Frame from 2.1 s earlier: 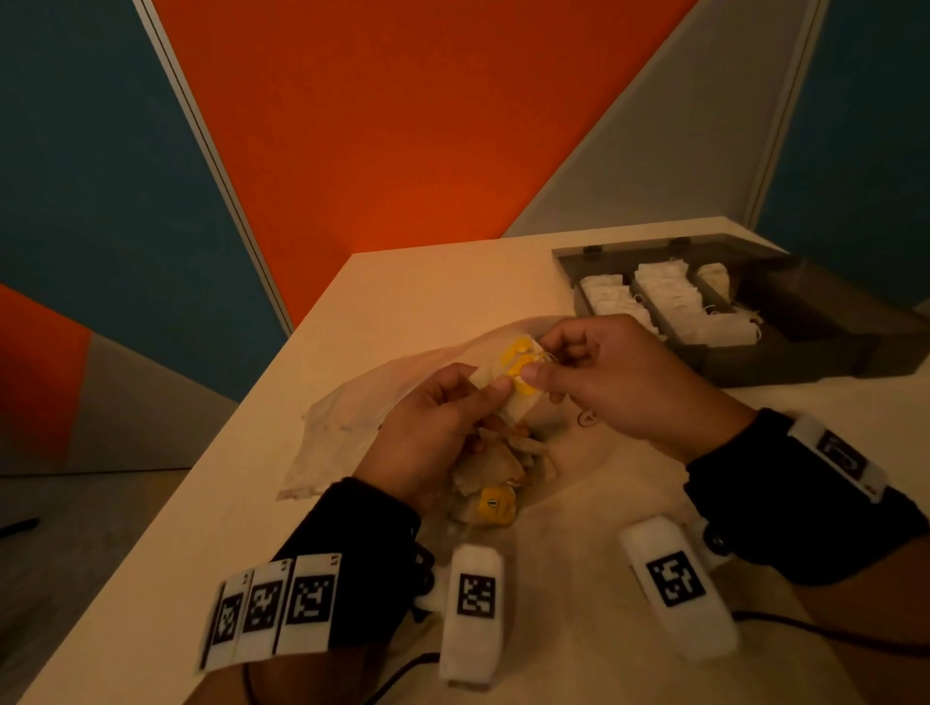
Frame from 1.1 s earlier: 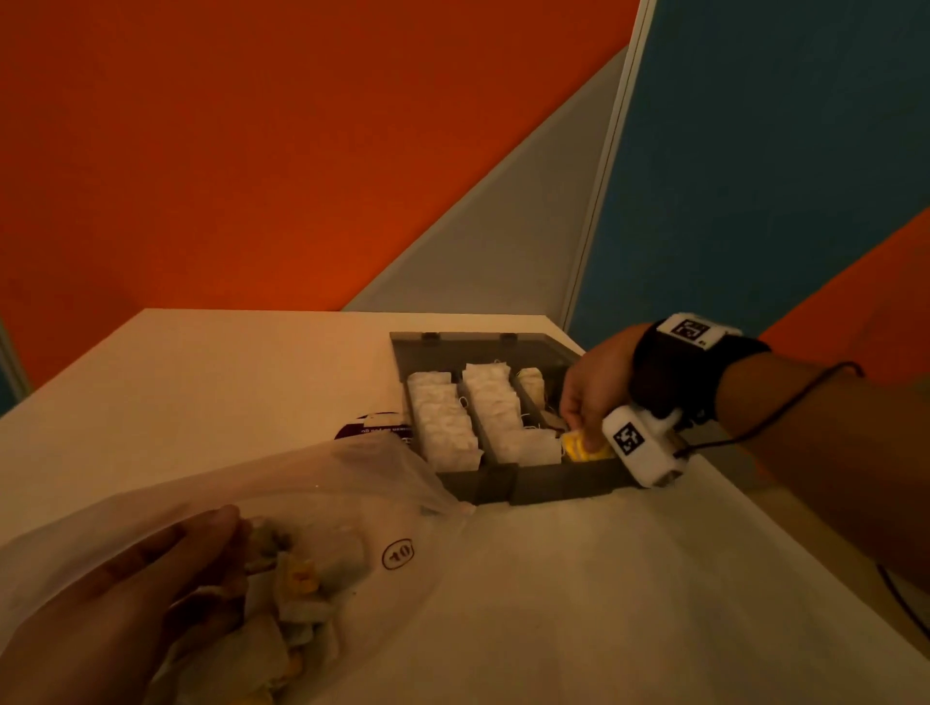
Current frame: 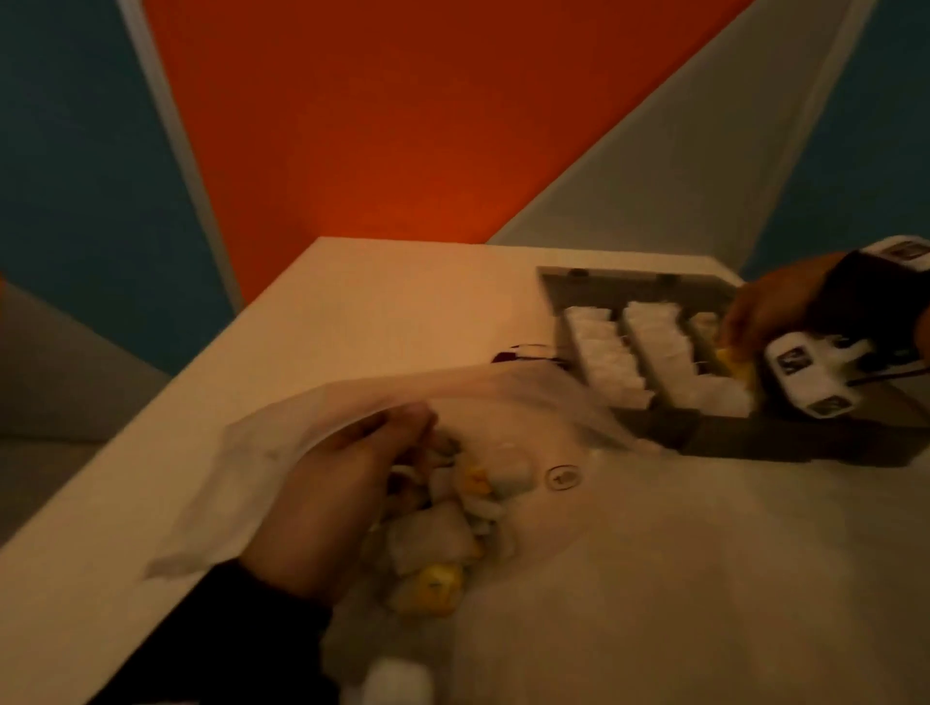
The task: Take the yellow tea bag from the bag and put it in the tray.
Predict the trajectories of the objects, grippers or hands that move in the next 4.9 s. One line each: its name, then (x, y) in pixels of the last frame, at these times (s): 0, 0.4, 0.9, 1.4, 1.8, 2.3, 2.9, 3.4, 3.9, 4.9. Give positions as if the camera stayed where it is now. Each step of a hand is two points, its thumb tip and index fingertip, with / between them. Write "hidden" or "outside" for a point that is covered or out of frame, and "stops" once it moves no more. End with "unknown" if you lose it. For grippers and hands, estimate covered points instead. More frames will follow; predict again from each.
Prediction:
yellow-tagged tea bag: (433, 587) (433, 587) (431, 583) (466, 487) (458, 456) (427, 428) (410, 423) (415, 433) (395, 420) (420, 423)
left hand: (431, 410)/(452, 429) (419, 406)/(428, 425) (418, 416)/(419, 437) (407, 424)/(414, 431) (462, 462)/(464, 420) (418, 406)/(421, 428) (413, 411)/(414, 430) (405, 413)/(424, 427) (391, 407)/(419, 417) (405, 390)/(432, 393)
right hand: (758, 378)/(738, 365) (710, 281)/(727, 271) (408, 642)/(407, 595) (454, 485)/(460, 490) (458, 444)/(417, 444) (511, 432)/(502, 422) (500, 411)/(510, 430) (482, 425)/(483, 418) (404, 425)/(394, 397) (438, 416)/(452, 382)

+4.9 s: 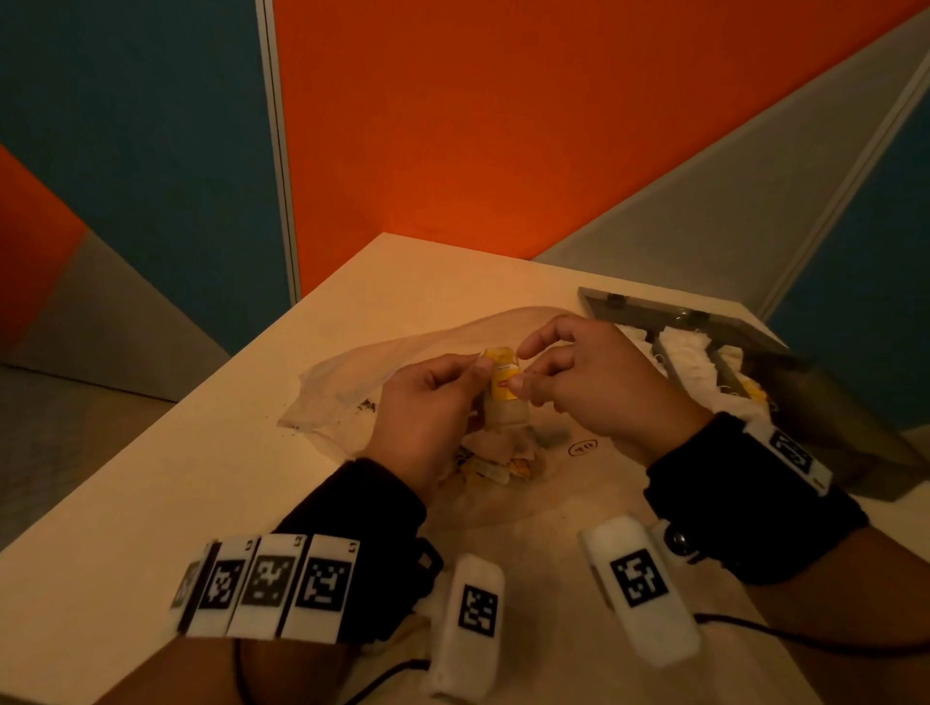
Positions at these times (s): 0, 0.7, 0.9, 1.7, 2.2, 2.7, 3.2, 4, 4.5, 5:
yellow-tagged tea bag: (503, 384) (525, 386) (675, 316) (767, 408) (761, 403) stops
yellow-tagged tea bag: hidden hidden hidden hidden hidden hidden (501, 408) (527, 399) (521, 395) (539, 410)
left hand: (487, 359)/(507, 366) (502, 393)/(494, 347) (491, 392)/(493, 347) (444, 399)/(454, 360) (460, 401)/(485, 360) (449, 408)/(480, 358) (468, 407)/(483, 369) (524, 389)/(533, 395) (512, 401)/(512, 400) (492, 410)/(502, 422)
right hand: (510, 385)/(523, 360) (523, 378)/(535, 381) (687, 304)/(695, 307) (762, 412)/(766, 411) (746, 324)/(762, 319) (543, 448)/(518, 428) (509, 414)/(523, 431) (533, 386)/(538, 379) (537, 410)/(547, 412) (565, 405)/(551, 386)

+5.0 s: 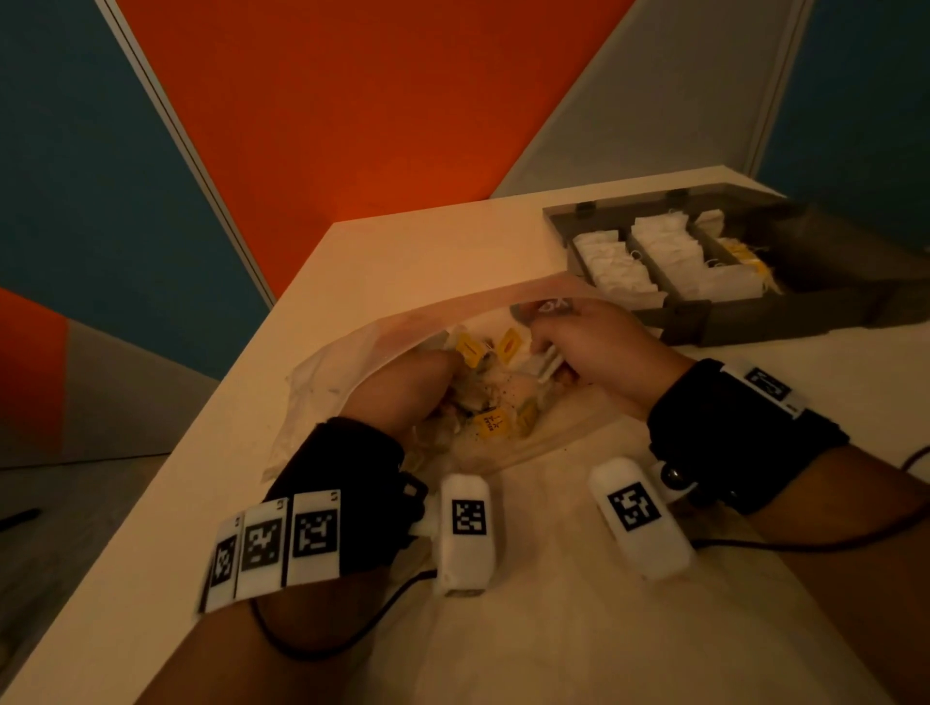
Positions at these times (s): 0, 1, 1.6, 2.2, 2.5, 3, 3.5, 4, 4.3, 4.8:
clear plastic bag: (443, 371) (443, 371) (443, 371) (443, 371) (443, 371) (443, 371) (443, 371) (429, 376) (433, 361) (423, 329)
yellow-tagged tea bag: (511, 350) (506, 352) (497, 361) (545, 228) (744, 111) (786, 271) (768, 262) stops
left hand: (465, 366)/(478, 374) (466, 363)/(471, 340) (496, 372)/(487, 344) (479, 350)/(488, 352) (483, 311)/(489, 343) (475, 318)/(486, 339) (462, 340)/(474, 340) (447, 320)/(463, 317) (411, 330)/(443, 322) (384, 245)/(409, 298)
right hand: (535, 337)/(518, 322) (507, 333)/(505, 333) (494, 341)/(500, 347) (573, 212)/(583, 213) (759, 102)/(771, 98) (787, 275)/(780, 274) (735, 235)/(741, 222) (493, 376)/(511, 392) (479, 418)/(469, 373) (401, 452)/(377, 434)

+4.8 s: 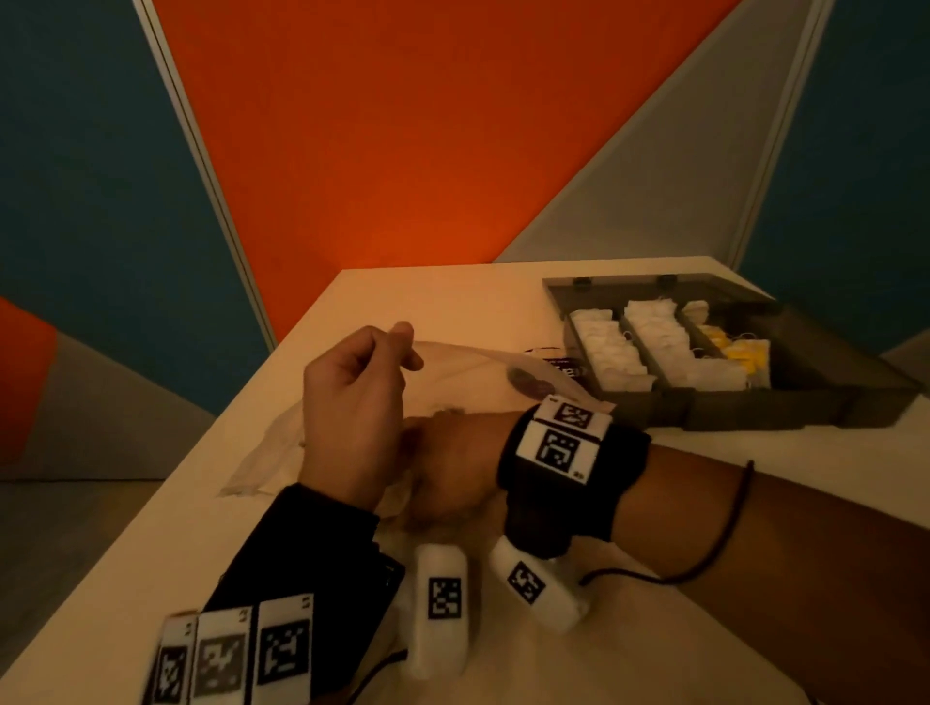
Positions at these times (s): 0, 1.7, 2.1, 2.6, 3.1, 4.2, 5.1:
clear plastic bag: (429, 395) (439, 455) (452, 461) (438, 432) stops
yellow-tagged tea bag: hidden hidden (492, 483) (507, 454) (516, 430) (503, 424) (468, 414)
left hand: (403, 318)/(420, 368) (382, 431)/(364, 455) (451, 457)/(415, 477) (482, 469)/(475, 398) (488, 440)/(480, 425) (488, 417)/(485, 428) (465, 397)/(459, 411)
right hand: (394, 515)/(370, 493) (497, 433)/(492, 438) (498, 555)/(503, 478) (497, 460)/(499, 459) (511, 422)/(534, 451) (518, 429)/(515, 419) (508, 451)/(515, 437)

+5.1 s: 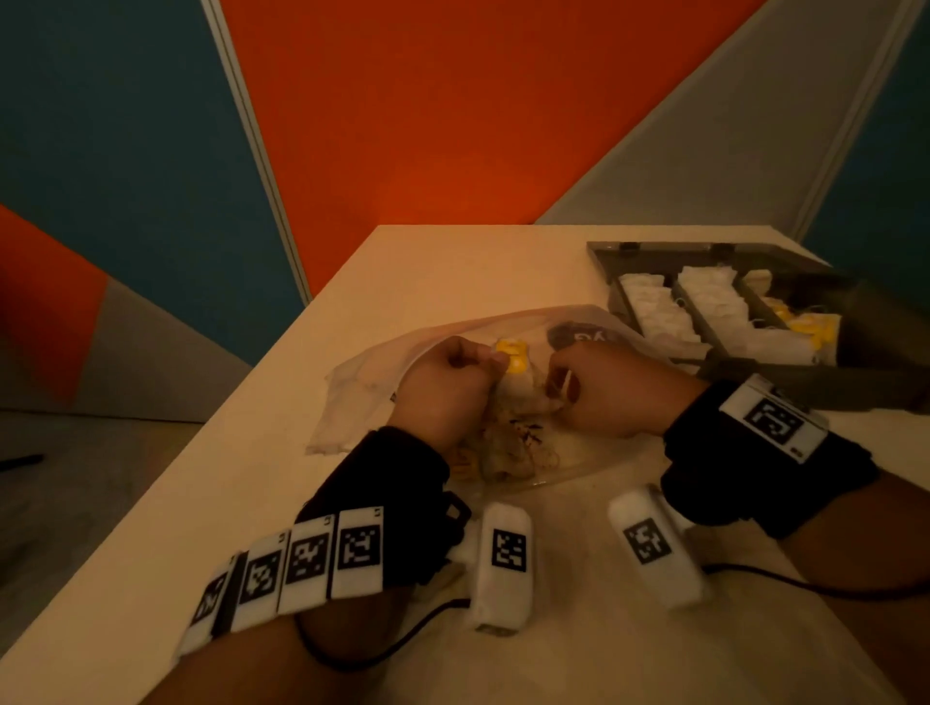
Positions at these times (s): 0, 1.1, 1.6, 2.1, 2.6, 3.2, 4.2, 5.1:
yellow-tagged tea bag: (513, 369) (497, 342) (495, 343) (501, 351) (528, 371) (585, 323) (837, 348) (810, 334)
left hand: (512, 351)/(503, 365) (487, 334)/(485, 341) (481, 337)/(481, 344) (501, 342)/(494, 346) (519, 366)/(510, 352) (497, 325)/(505, 348) (486, 339)/(497, 343) (450, 385)/(458, 350)
right hand: (549, 411)/(556, 398) (518, 402)/(527, 412) (567, 373)/(560, 377) (554, 370)/(551, 379) (553, 373)/(534, 380) (587, 319)/(596, 332) (841, 365)/(840, 362) (538, 441)/(531, 432)

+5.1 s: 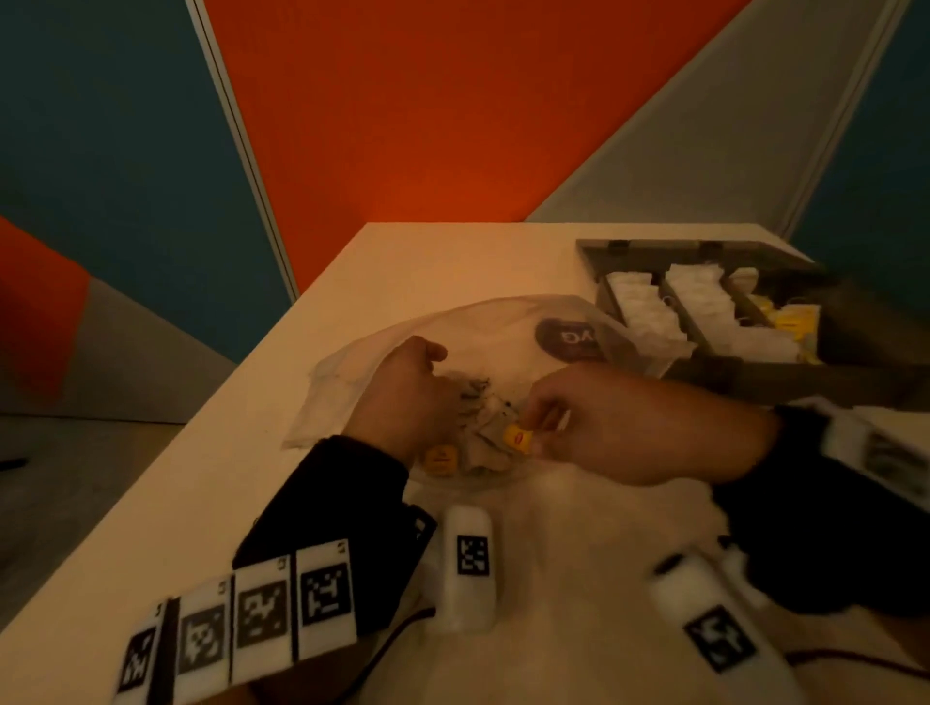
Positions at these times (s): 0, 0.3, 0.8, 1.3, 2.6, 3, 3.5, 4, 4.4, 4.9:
yellow-tagged tea bag: hidden (468, 387) (497, 369) (508, 398) (510, 380) (508, 385) (487, 367) (481, 369) (513, 386) (511, 389)
pale tea bag: hidden hidden hidden hidden hidden hidden (497, 417) (497, 417) (551, 361) (538, 366)
left hand: (434, 386)/(442, 350) (446, 394)/(431, 357) (471, 369)/(471, 356) (495, 389)/(489, 376) (486, 361)/(491, 364) (487, 357)/(497, 362) (487, 364)/(480, 362) (479, 366)/(472, 360) (504, 374)/(505, 372) (500, 378)/(497, 375)
right hand: (521, 443)/(515, 434) (478, 385)/(468, 353) (502, 364)/(492, 358) (505, 377)/(506, 358) (522, 371)/(526, 361) (518, 384)/(527, 359) (554, 388)/(538, 376) (530, 394)/(522, 385) (542, 372)/(532, 354) (530, 323)/(521, 350)

